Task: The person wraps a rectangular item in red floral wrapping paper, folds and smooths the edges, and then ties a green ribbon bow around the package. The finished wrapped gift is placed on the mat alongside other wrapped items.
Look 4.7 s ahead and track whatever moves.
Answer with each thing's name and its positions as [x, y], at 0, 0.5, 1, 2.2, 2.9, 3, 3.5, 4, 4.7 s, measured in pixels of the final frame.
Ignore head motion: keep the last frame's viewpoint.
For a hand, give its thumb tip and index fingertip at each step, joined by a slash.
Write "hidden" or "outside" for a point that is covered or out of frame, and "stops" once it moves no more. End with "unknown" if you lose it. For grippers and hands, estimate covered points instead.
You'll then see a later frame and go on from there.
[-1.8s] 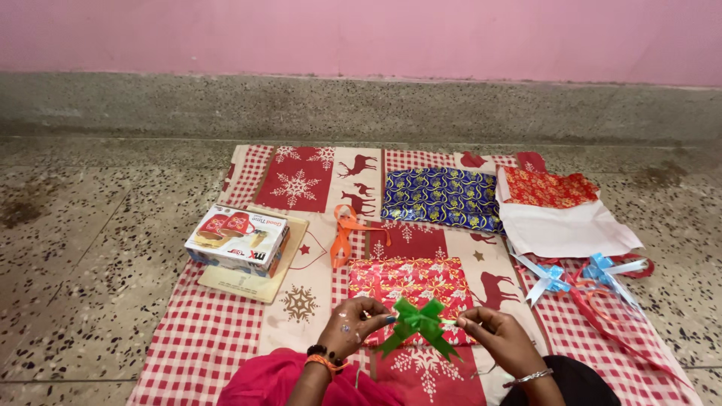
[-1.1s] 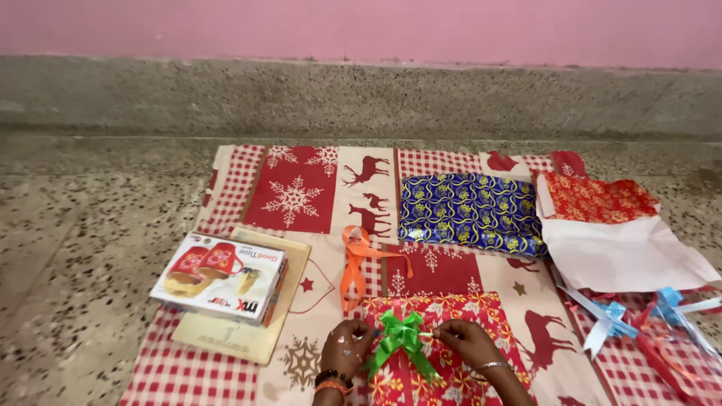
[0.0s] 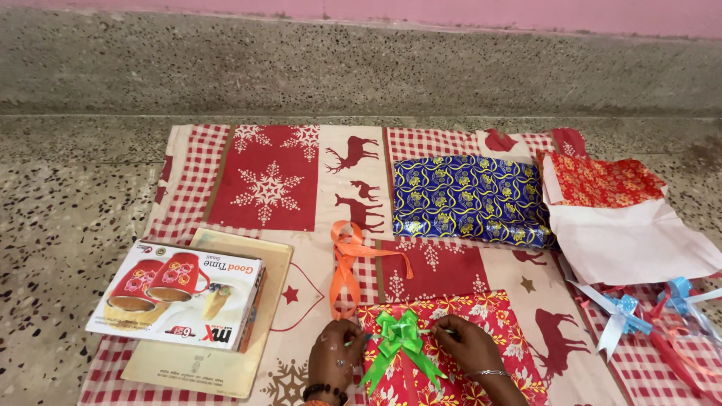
right hand: [434, 330]/[434, 332] [431, 330]/[435, 330] [432, 330]/[435, 332] [434, 327]/[438, 329] [449, 324]/[454, 324] [458, 324]/[463, 326] [489, 321]/[494, 323] [507, 318]/[510, 325] [517, 325]/[511, 326]

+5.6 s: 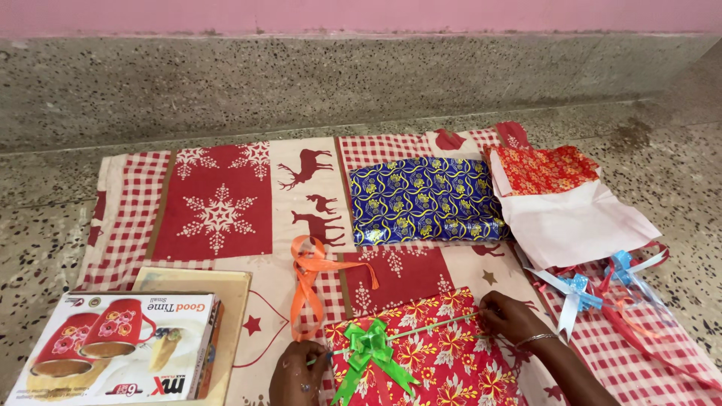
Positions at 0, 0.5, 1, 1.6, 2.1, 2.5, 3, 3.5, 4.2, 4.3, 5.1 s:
right hand: [480, 311]/[483, 315] [480, 312]/[483, 316] [487, 310]/[480, 312] [486, 309]/[481, 312] [486, 311]/[482, 313] [482, 305]/[482, 309] [471, 312]/[473, 304] [419, 338]/[421, 334] [447, 344]/[440, 333] [452, 343]/[445, 333] [482, 314]/[479, 308]

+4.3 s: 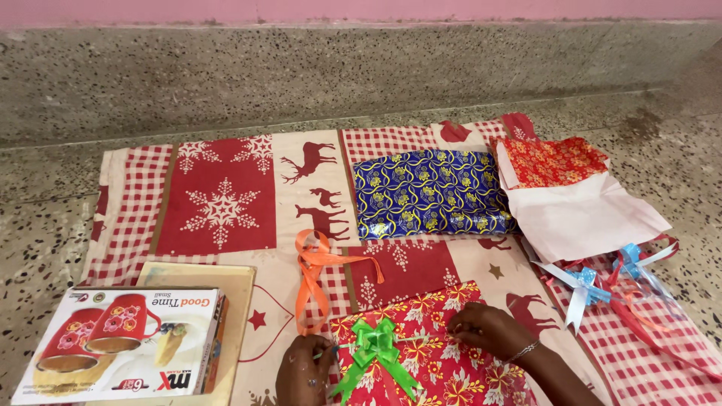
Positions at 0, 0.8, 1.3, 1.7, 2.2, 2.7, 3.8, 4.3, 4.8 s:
green ribbon bow: [375, 345] [375, 339] [373, 339] [373, 339] [376, 339] [381, 336] [380, 334] stops
right hand: [456, 337]/[449, 328] [487, 308]/[484, 302] [489, 305]/[486, 303] [487, 306]/[490, 301] [484, 306]/[486, 302] [487, 306]/[488, 301] [489, 306]/[486, 299] [479, 301]/[486, 305] [479, 299]/[486, 301]

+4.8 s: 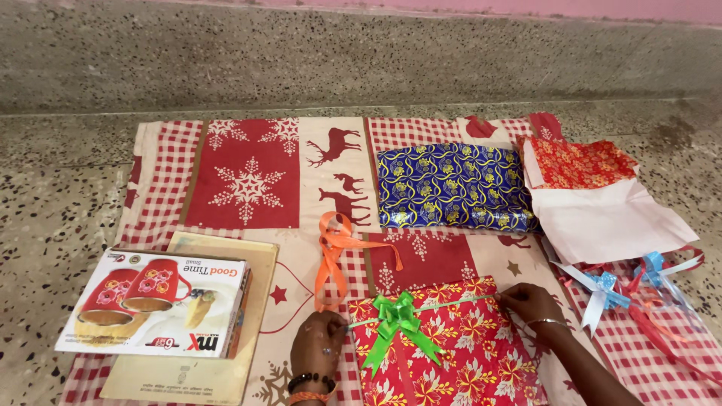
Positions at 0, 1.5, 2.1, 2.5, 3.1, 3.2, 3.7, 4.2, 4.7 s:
red floral wrapped gift: [438, 347] [438, 347] [442, 344] [449, 351] [465, 300] [464, 291] [445, 340] [435, 350] [435, 350]
green ribbon bow: [396, 317] [399, 320] [400, 317] [407, 324] [415, 316] [409, 330] outside outside outside
left hand: [343, 328]/[339, 325] [347, 328]/[347, 325] [351, 328]/[352, 321] [347, 340]/[349, 329] [352, 326]/[355, 313] [350, 329]/[355, 316] outside/[369, 402] outside outside
right hand: [497, 297]/[504, 300] [504, 299]/[504, 302] [509, 299]/[502, 295] [539, 300]/[529, 291] [558, 274]/[548, 264] [548, 277]/[542, 266] [535, 344]/[532, 334] [540, 361]/[526, 351] [552, 372]/[552, 368]

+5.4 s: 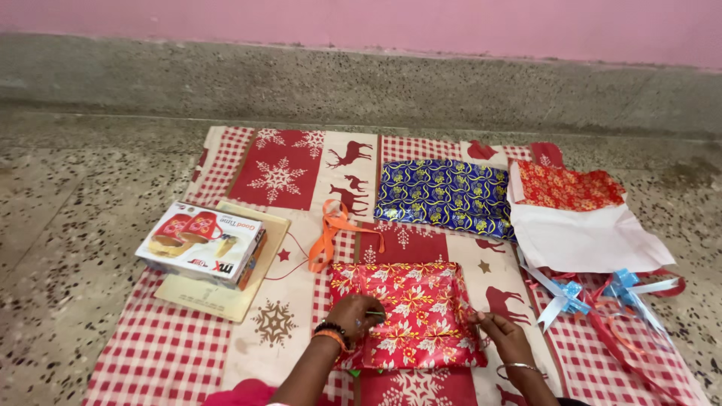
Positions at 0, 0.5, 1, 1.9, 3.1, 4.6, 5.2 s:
green ribbon bow: [354, 372] hidden hidden [418, 325] [423, 326] [431, 324] [426, 323]
left hand: [377, 320]/[380, 316] [394, 329]/[394, 328] [422, 322]/[421, 319] [423, 321]/[428, 315] [419, 317]/[423, 310] [419, 313]/[418, 312] [414, 321]/[424, 321]
right hand: [482, 315]/[473, 319] [465, 327]/[455, 322] [445, 329]/[436, 326] [425, 338]/[431, 325] [436, 333]/[435, 324] [434, 334]/[431, 329] [434, 329]/[431, 321]

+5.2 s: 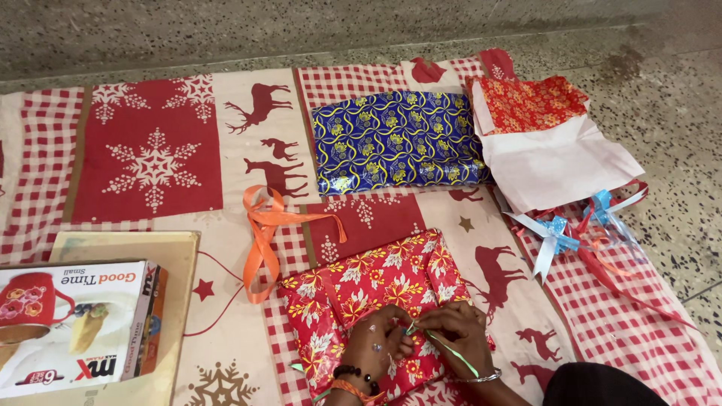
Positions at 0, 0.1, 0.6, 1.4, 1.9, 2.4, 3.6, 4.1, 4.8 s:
green ribbon bow: [413, 328] [412, 328] [414, 333] [423, 341] [419, 351] [415, 356] outside outside [426, 303]
left hand: [398, 329]/[410, 325] [398, 330]/[410, 324] [409, 334]/[415, 332] [404, 329]/[399, 325] [407, 345]/[404, 344] [396, 361]/[396, 346] [167, 371]/[167, 361] [362, 309]/[368, 304] [407, 320]/[406, 317]
right hand: [424, 332]/[419, 324] [424, 332]/[419, 323] [426, 333]/[419, 325] [437, 343]/[430, 332] [436, 348]/[430, 338] [435, 352]/[432, 343] [515, 271]/[516, 265] [462, 294]/[457, 289] [429, 307]/[425, 300]

